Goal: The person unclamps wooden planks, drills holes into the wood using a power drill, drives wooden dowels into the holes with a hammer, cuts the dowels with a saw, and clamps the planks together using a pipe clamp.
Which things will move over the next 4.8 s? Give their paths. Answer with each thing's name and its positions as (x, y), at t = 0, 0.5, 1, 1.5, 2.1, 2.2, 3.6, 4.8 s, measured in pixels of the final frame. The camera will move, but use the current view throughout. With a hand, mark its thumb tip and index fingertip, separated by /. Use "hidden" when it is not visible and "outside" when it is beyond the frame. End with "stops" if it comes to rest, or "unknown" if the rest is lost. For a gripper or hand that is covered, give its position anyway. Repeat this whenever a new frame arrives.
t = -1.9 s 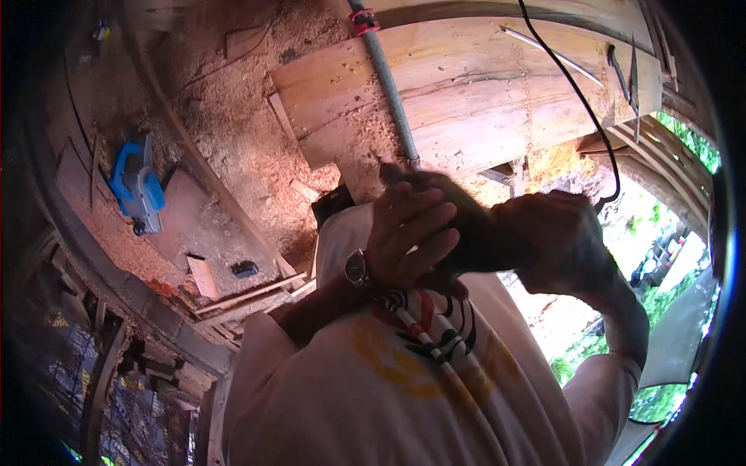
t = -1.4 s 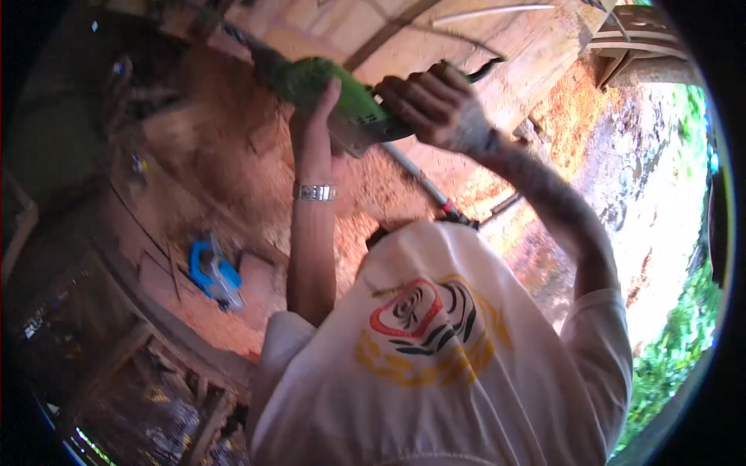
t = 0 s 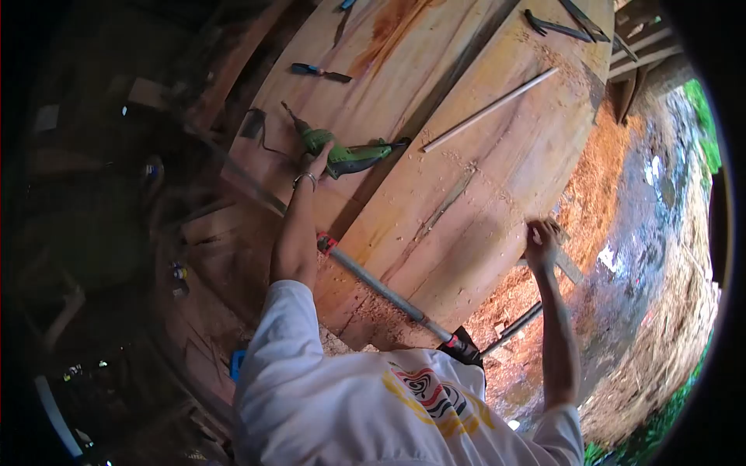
long thin wooden dowel: (490, 110) (495, 115) (496, 289) (417, 355) (521, 379) (533, 381) (606, 300) outside
dark claw hammer: (555, 27) (555, 27) (555, 27) hidden hidden hidden (542, 26) (625, 290)
left hand: (330, 143)/(328, 153) (357, 241)/(348, 231) (386, 336)/(389, 326) (320, 368)/(324, 362) (368, 348)/(377, 357) (382, 359)/(388, 368) (598, 268)/(586, 259) outside
right hand: (531, 232)/(530, 228) (454, 149)/(449, 137) (439, 329)/(424, 322) (514, 354)/(521, 346) (589, 407)/(592, 396) (599, 406)/(601, 395) (555, 35)/(552, 22) (630, 286)/(624, 291)

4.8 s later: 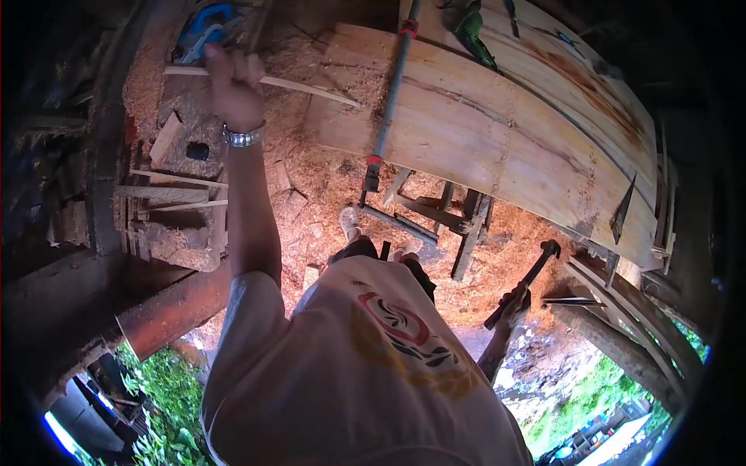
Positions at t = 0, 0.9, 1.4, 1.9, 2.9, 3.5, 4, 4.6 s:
long thin wooden dowel: (266, 80) (386, 37) (376, 36) (344, 25) (352, 23) (378, 3) (369, 4) (363, 9)
dark claw hammer: (527, 280) (613, 125) (509, 37) (490, 10) (649, 79) (497, 26) (508, 28) (542, 14)
left hand: (206, 49)/(222, 74) (447, 9)/(436, 20) (443, 14)/(438, 13) outside outside (386, 4)/(394, 4) outside/(381, 6) (374, 3)/(381, 10)
right hand: (529, 285)/(517, 288) (596, 142)/(589, 128) (522, 65)/(528, 39) (502, 5)/outside outside (451, 19)/(459, 5) (514, 43)/(505, 10) outside

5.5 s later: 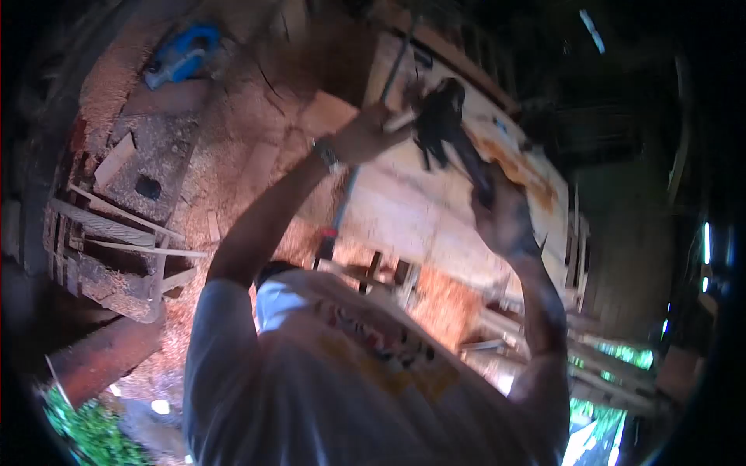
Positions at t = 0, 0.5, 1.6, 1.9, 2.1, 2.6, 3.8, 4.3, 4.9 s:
long thin wooden dowel: (394, 123) (394, 123) (358, 153) stops
dark claw hammer: (460, 142) (517, 157) (400, 245) (385, 226) (393, 201) (415, 212) (401, 247) stops
hand saw with wooden handle: (533, 268) (533, 268) (533, 268) (533, 268) (533, 268) (533, 268) (529, 276) (515, 276) (421, 288)
left hand: (412, 141)/(401, 143) (413, 130)/(396, 137) (289, 173)/(297, 176) (296, 166)/(309, 167) (295, 172)/(310, 175) (298, 165)/(309, 176) (332, 178)/(324, 183) (276, 171)/(273, 177) (256, 173)/(262, 177)
right hand: (489, 185)/(492, 169) (501, 200)/(507, 179) (404, 253)/(411, 258) (387, 233)/(396, 238) (394, 216)/(403, 218) (407, 274)/(418, 269) (524, 279)/(529, 280) (507, 287)/(512, 287) (387, 325)/(403, 319)

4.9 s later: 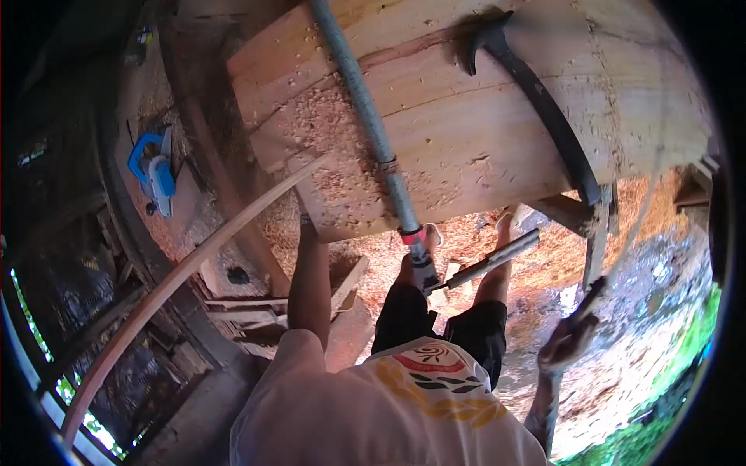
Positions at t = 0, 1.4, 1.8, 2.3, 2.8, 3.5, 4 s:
long thin wooden dowel: (181, 274) (181, 274) (181, 274) (181, 274) (188, 96) (190, 88) (249, 59)
hand saw with wooden handle: (618, 256) (362, 330) (358, 311) (357, 286) (343, 259) (372, 292) (370, 308)
left hand: (300, 183)/(315, 175) (351, 255)/(329, 226) (340, 231)/(322, 200) (332, 215)/(315, 184) (149, 289)/(212, 247) (149, 293)/(217, 229) (158, 276)/(239, 207)
right hand: (564, 331)/(590, 316) (370, 356)/(378, 357) (366, 346)/(374, 342) (368, 332)/(372, 326) (356, 311)/(362, 306) (378, 335)/(380, 329) (377, 343)/(380, 337)

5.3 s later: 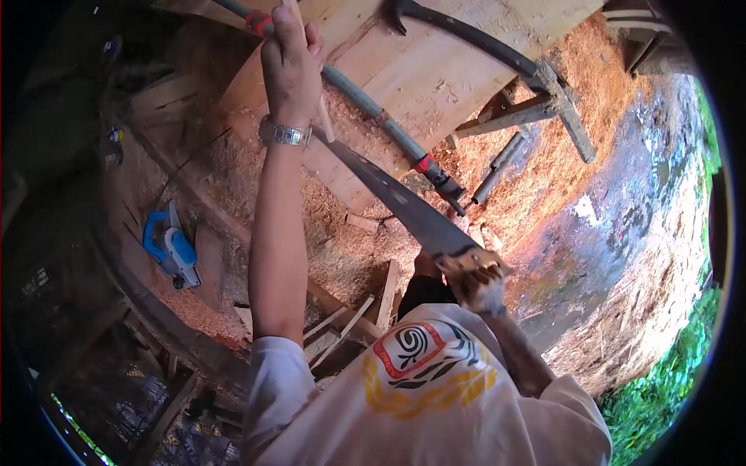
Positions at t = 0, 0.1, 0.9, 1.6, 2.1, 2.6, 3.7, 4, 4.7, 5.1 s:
long thin wooden dowel: (301, 41) (275, 34) (211, 113) (314, 153) (305, 147) (294, 144) (164, 202) (164, 200) (147, 125) (189, 88)
dark claw hammer: (466, 33) (466, 33) (466, 33) (445, 15) (459, 16) (462, 43) (490, 93) (492, 95) (479, 61) hidden
hand saw with wooden handle: (414, 212) (410, 204) outside stops
left hand: (276, 10)/(312, 39) (249, 12)/(290, 33) (180, 132)/(186, 117) (312, 145)/(301, 155) (303, 135)/(290, 148) (298, 130)/(285, 140) (154, 170)/(174, 189) (163, 164)/(180, 187) (154, 108)/(187, 124) (204, 75)/(225, 111)
right hand: (448, 274)/(449, 268) (443, 265)/(446, 261) (536, 12)/(543, 22) (472, 21)/(480, 26) (454, 45)/(474, 51) (458, 66)/(472, 78) (482, 90)/(483, 115) (484, 90)/(485, 115) (470, 66)/(485, 91) unknown

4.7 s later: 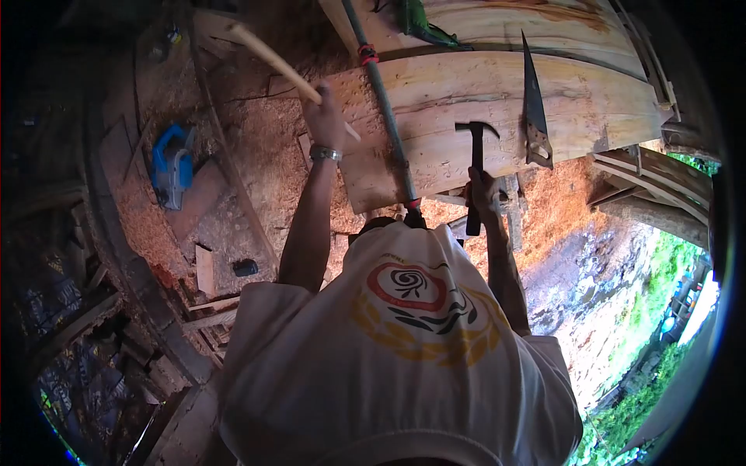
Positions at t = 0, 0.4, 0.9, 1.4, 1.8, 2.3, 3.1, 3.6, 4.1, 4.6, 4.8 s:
long thin wooden dowel: (297, 82) (344, 88) (364, 103) (370, 114) (373, 122) (381, 117) (361, 137) stops
dark claw hammer: (477, 165) (548, 53) outside (500, 7) (431, 92) (448, 111) (689, 129) (691, 161) (700, 140) (707, 167) (448, 119)
left hand: (322, 83)/(329, 107) (368, 96)/(359, 120) (378, 106)/(371, 125) (380, 113)/(375, 125) (383, 119)/(376, 125) (379, 124)/(376, 128) (386, 115)/(391, 112) (386, 111)/(395, 108) (384, 116)/(387, 104) (386, 115)/(389, 103) (393, 117)/(392, 106)
right hand: (472, 168)/(471, 183) (540, 79)/(533, 62) (530, 41)/(525, 23) (527, 63)/(521, 46) (490, 123)/(485, 96) (483, 133)/(481, 121) (622, 70)/(630, 49) (633, 96)/(638, 65) (665, 88)/(666, 60) unknown

